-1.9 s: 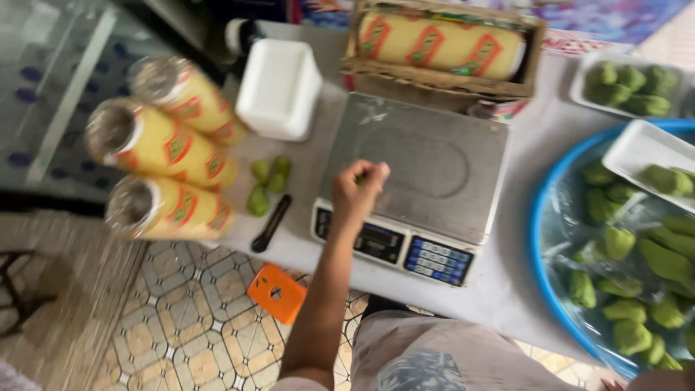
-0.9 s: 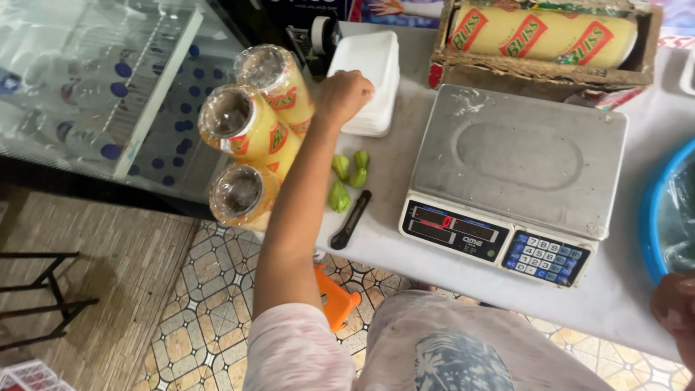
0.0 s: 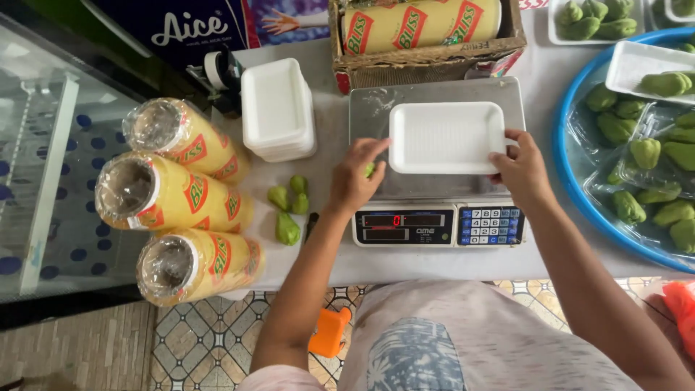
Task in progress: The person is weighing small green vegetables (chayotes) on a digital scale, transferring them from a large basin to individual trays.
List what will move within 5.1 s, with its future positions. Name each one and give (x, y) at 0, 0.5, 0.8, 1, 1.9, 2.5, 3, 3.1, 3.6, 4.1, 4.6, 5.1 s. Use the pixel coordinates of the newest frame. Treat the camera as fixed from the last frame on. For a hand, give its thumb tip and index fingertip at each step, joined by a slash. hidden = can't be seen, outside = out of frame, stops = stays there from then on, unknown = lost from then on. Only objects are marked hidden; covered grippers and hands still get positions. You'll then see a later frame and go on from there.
white foam tray: (446, 138) (428, 147) stops
small green chayote: (370, 169) (387, 171) (421, 164) (451, 170) (500, 187) (461, 134) (454, 133) (456, 135) (464, 140) stops
medium green chayote: (645, 153) (645, 153) (645, 153) (645, 153) (645, 153) (645, 153) (645, 153) (645, 153) (652, 153) (659, 152) (694, 160) (674, 149)
left hand: (380, 164)/(388, 143) (376, 160)/(385, 139) (423, 175)/(423, 141) (455, 190)/(459, 143) (518, 222)/(522, 155) (472, 146)/(455, 124) (467, 143)/(445, 119) (466, 141)/(444, 113) (557, 167)/(540, 179) (640, 172)/(627, 160) outside/(686, 162) (670, 154)/(684, 162)
right hand: (492, 154)/(504, 132) (477, 160)/(492, 139) (482, 166)/(473, 170) (466, 188)/(456, 184) (526, 174)/(493, 192) (496, 222)/(494, 222) (565, 216)/(559, 213) (585, 208)/(581, 199) (610, 154)/(624, 135) (686, 156)/(677, 135) outside (657, 156)/(652, 150)

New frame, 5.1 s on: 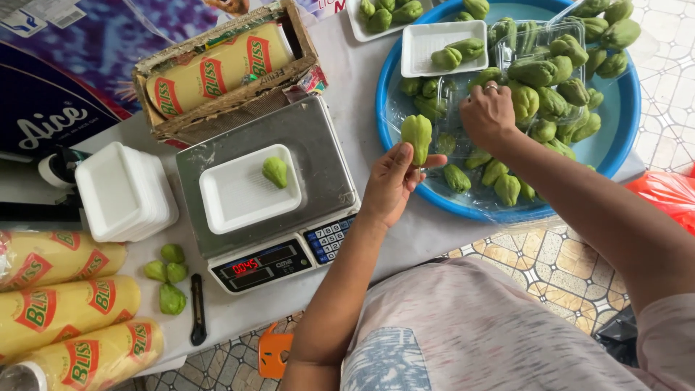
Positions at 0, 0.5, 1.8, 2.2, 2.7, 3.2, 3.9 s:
medium green chayote: (416, 137) (404, 129) (404, 176) (402, 194) (366, 206) (310, 208) (271, 209)
long green chayote: hidden (448, 127) (455, 147) (435, 156) (398, 165) (347, 176) (297, 173)
left hand: (408, 145)/(426, 147) (417, 137)/(406, 133) (418, 152)/(418, 155) (420, 167)/(429, 161) (357, 162)/(402, 187) (291, 169)/(329, 178) (251, 178)/(269, 173)
right hand: (477, 117)/(473, 113) (451, 121)/(440, 98) (461, 102)/(447, 103) (464, 98)/(450, 104) (451, 122)/(443, 113) (352, 189)/(349, 172) (297, 183)/(289, 181)

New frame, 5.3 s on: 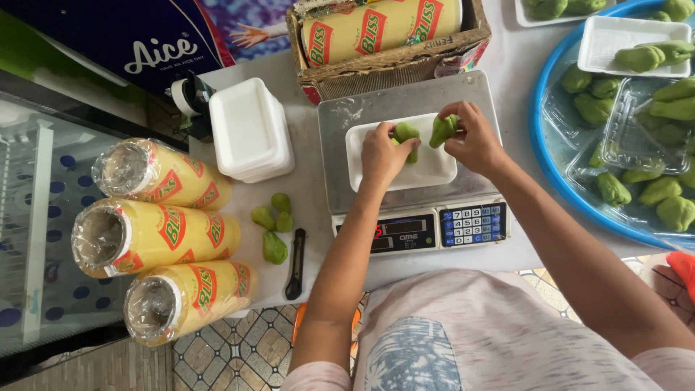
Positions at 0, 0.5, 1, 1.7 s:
right hand: (452, 142)/(441, 112) (441, 146)/(431, 121) (428, 146)/(441, 124) (432, 141)/(445, 126)

